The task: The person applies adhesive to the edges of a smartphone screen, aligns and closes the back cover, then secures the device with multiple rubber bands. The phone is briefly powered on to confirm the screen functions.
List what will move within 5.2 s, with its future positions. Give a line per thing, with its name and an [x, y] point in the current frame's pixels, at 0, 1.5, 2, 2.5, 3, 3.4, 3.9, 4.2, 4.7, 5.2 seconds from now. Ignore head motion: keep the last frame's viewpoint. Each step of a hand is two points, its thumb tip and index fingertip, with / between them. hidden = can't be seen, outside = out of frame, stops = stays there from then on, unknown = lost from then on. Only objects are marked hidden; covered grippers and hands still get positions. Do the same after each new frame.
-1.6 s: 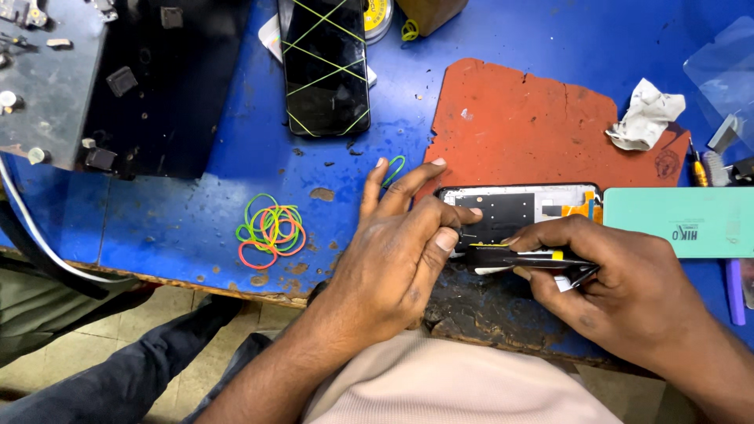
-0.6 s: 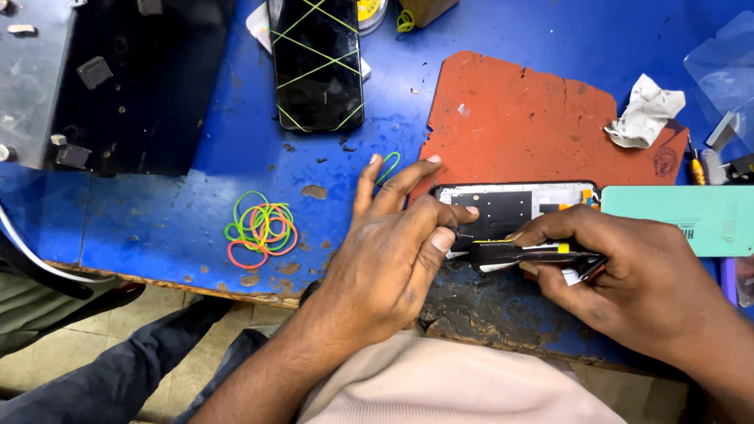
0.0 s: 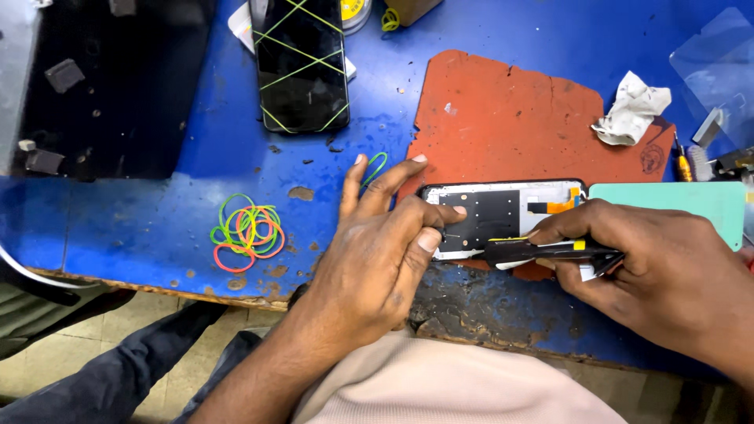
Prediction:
black and white glue tube: [550, 251] [610, 249] [614, 246] [640, 248] [660, 247] [678, 253] outside outside outside [739, 253]
smartphone body: [504, 218] [498, 221] [498, 221] [496, 221] [495, 223] [495, 225] [535, 222] stops
HIKO replacement screen with green backing: [669, 206] [669, 206] [669, 206] [669, 206] [669, 206] [669, 206] [669, 206] [686, 235] [722, 215] [470, 199]
left hand: [436, 229]/[450, 218] [448, 227]/[470, 214] [447, 226]/[468, 212] [451, 224]/[464, 217] [451, 225]/[459, 225] [462, 237]/[463, 238] [571, 179]/[577, 160] [743, 295]/outside outside [594, 280]/[601, 144]
right hand: [558, 272]/[550, 231] [616, 270]/[606, 233] [618, 268]/[609, 230] [641, 267]/[643, 228] [658, 268]/[656, 228] [690, 278]/[676, 230] outside outside outside [715, 259]/outside

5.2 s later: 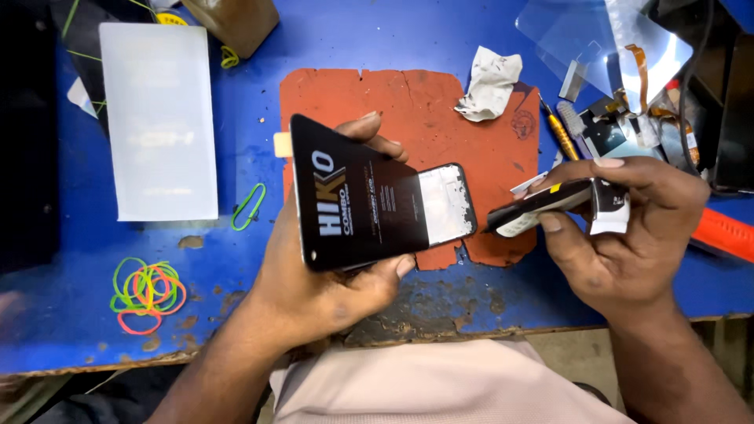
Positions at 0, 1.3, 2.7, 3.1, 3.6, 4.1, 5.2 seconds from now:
black and white glue tube: [554, 201] [539, 176] [532, 154] [534, 148] [526, 136] [528, 131] [525, 110]
HIKO replacement screen with green backing: [359, 198] [347, 217] [352, 226] [356, 228] [359, 230] [360, 233] [362, 243]
left hand: [411, 263]/[365, 137] [388, 253]/[352, 119] [382, 253]/[353, 108] [378, 253]/[353, 111] [379, 247]/[351, 105] [379, 247]/[351, 100] [377, 247]/[349, 99]
right hand: [541, 211]/[614, 166] [528, 184]/[593, 139] [521, 158]/[587, 121] [524, 150]/[588, 107] [517, 140]/[582, 100] [523, 143]/[586, 98] [515, 118]/[581, 79]

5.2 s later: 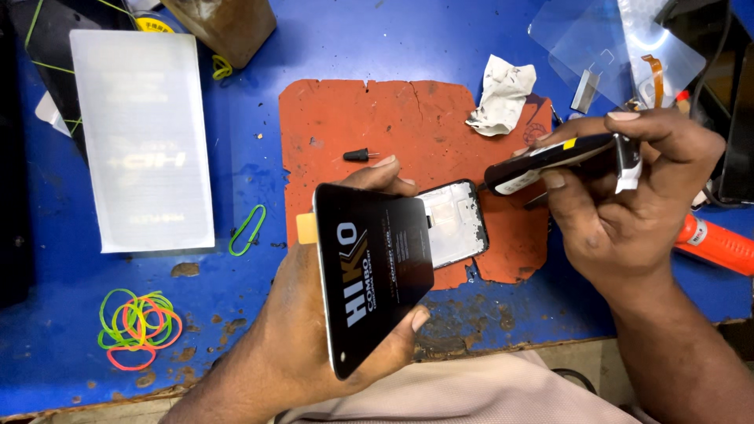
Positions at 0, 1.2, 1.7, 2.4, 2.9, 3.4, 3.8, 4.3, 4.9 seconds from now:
black and white glue tube: [558, 159] [554, 150] [563, 181] [566, 206] [577, 235] [593, 150] stops
HIKO replacement screen with green backing: [372, 271] [371, 271] [367, 270] [361, 270] [357, 271] [383, 294] [531, 340] [671, 273] [578, 275]
left hand: [413, 317]/[383, 163] [413, 319]/[383, 159] [415, 318]/[386, 159] [411, 317]/[381, 165] [404, 321]/[374, 175] [428, 338]/[396, 223] [516, 396]/[520, 287] [459, 294]/[467, 215] outside
right hand: [547, 166]/[625, 138] [545, 159]/[622, 127] [554, 188]/[629, 156] [559, 211]/[627, 181] [564, 243]/[630, 215] [619, 146]/[710, 67] [518, 354]/[537, 293] [546, 348]/[590, 206] [512, 315]/[556, 180]

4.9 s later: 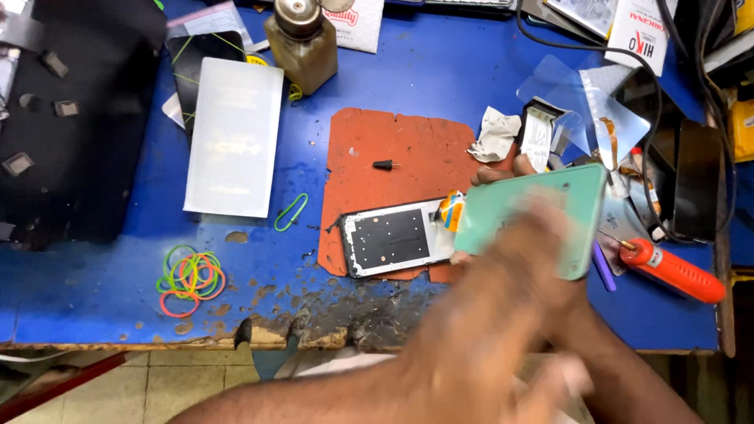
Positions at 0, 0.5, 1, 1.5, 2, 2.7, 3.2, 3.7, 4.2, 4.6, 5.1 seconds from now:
HIKO replacement screen with green backing: [530, 221] [527, 183] [521, 190] [514, 175] [501, 177] [556, 224] [536, 244] [533, 257] [565, 223] [552, 211] [538, 211]
left hand: [593, 357]/[554, 248] [495, 254]/[474, 247] [441, 209]/[451, 188] [463, 248]/[468, 226] [452, 249]/[449, 244] [473, 273]/[443, 195] outside/[626, 292] [562, 329]/[503, 207] [507, 373]/[536, 335] [358, 233]/[374, 211] [296, 203]/[303, 193]
right hand: [484, 247]/[517, 160] [469, 253]/[516, 161] [466, 265]/[499, 165] [452, 254]/[504, 161] [444, 250]/[503, 165] [475, 263]/[511, 177] [462, 272]/[501, 189] [552, 240]/[498, 176] [485, 265]/[531, 162] [487, 262]/[512, 179] [476, 240]/[491, 162]

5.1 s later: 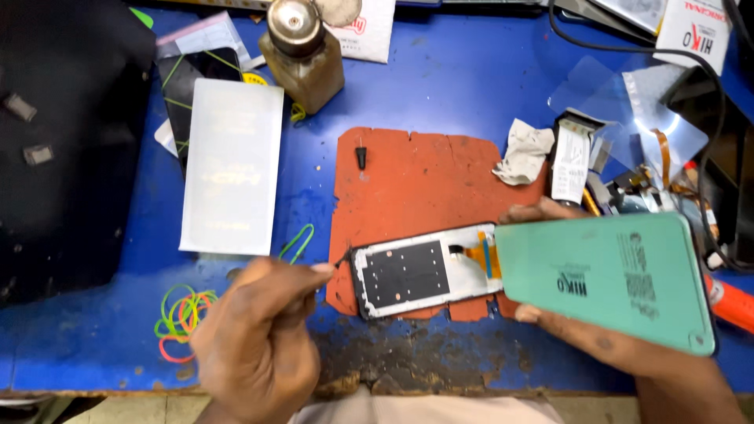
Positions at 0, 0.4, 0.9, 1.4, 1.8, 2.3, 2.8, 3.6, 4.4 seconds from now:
smartphone body: [426, 271] [426, 271] [426, 271] [421, 277] [422, 277] [434, 272] [434, 270] [460, 274] [460, 253]
HIKO replacement screen with green backing: [603, 277] [533, 277] [456, 281] [438, 271] [436, 272] [432, 272] [417, 278] [450, 301] [442, 284]
left hand: [298, 280]/[306, 269] [437, 307]/[405, 218] [454, 352]/[421, 231] [399, 329]/[376, 238] [398, 320]/[381, 240] [393, 319]/[370, 230] [372, 309]/[342, 220] [388, 327]/[389, 275] [391, 300]/[398, 258]
right hand: [520, 306]/[538, 209] [505, 301]/[510, 200] [503, 318]/[518, 197] [498, 307]/[507, 205] [500, 308]/[500, 216] [498, 312]/[478, 270] [478, 301]/[480, 267] [501, 305]/[502, 281] [500, 307]/[495, 279]

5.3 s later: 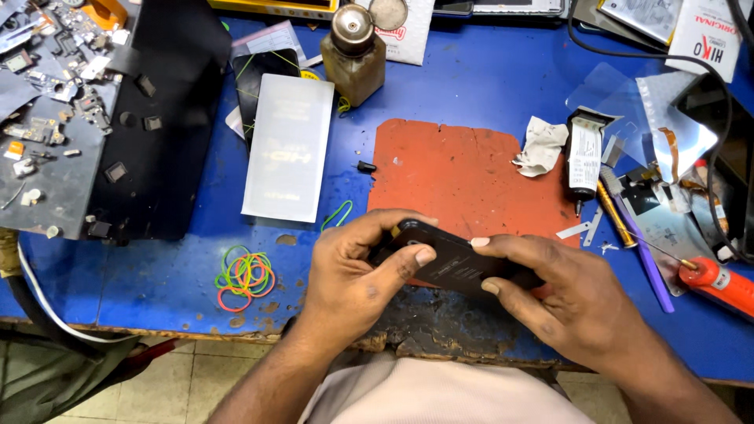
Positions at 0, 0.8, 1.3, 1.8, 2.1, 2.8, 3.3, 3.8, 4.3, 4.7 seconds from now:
smartphone body: [459, 259] [440, 233] [421, 243] [41, 379] outside [155, 354] [223, 333] outside [111, 392] [320, 313]
HIKO replacement screen with green backing: [459, 264] [440, 233] [421, 243] [41, 379] outside [157, 360] [224, 337] outside [111, 392] [320, 316]
green rubber band: hidden hidden hidden hidden [161, 302] [212, 278] [261, 288] [337, 218] [351, 236] [377, 276]
left hand: [429, 251]/[430, 226] [419, 216]/[419, 180] [394, 234]/[383, 166] [38, 363]/[16, 313] outside [158, 349]/[179, 299] [232, 339]/[240, 305] outside outside/[18, 221] [328, 294]/[333, 236]
right hand: [491, 291]/[487, 241] [471, 268]/[485, 207] [461, 269]/[464, 224] [299, 281]/[288, 258] [184, 313]/[173, 303] [226, 268]/[222, 277] [272, 357]/[243, 229] [475, 342]/[481, 352] [451, 322]/[432, 268] [397, 301]/[389, 231]

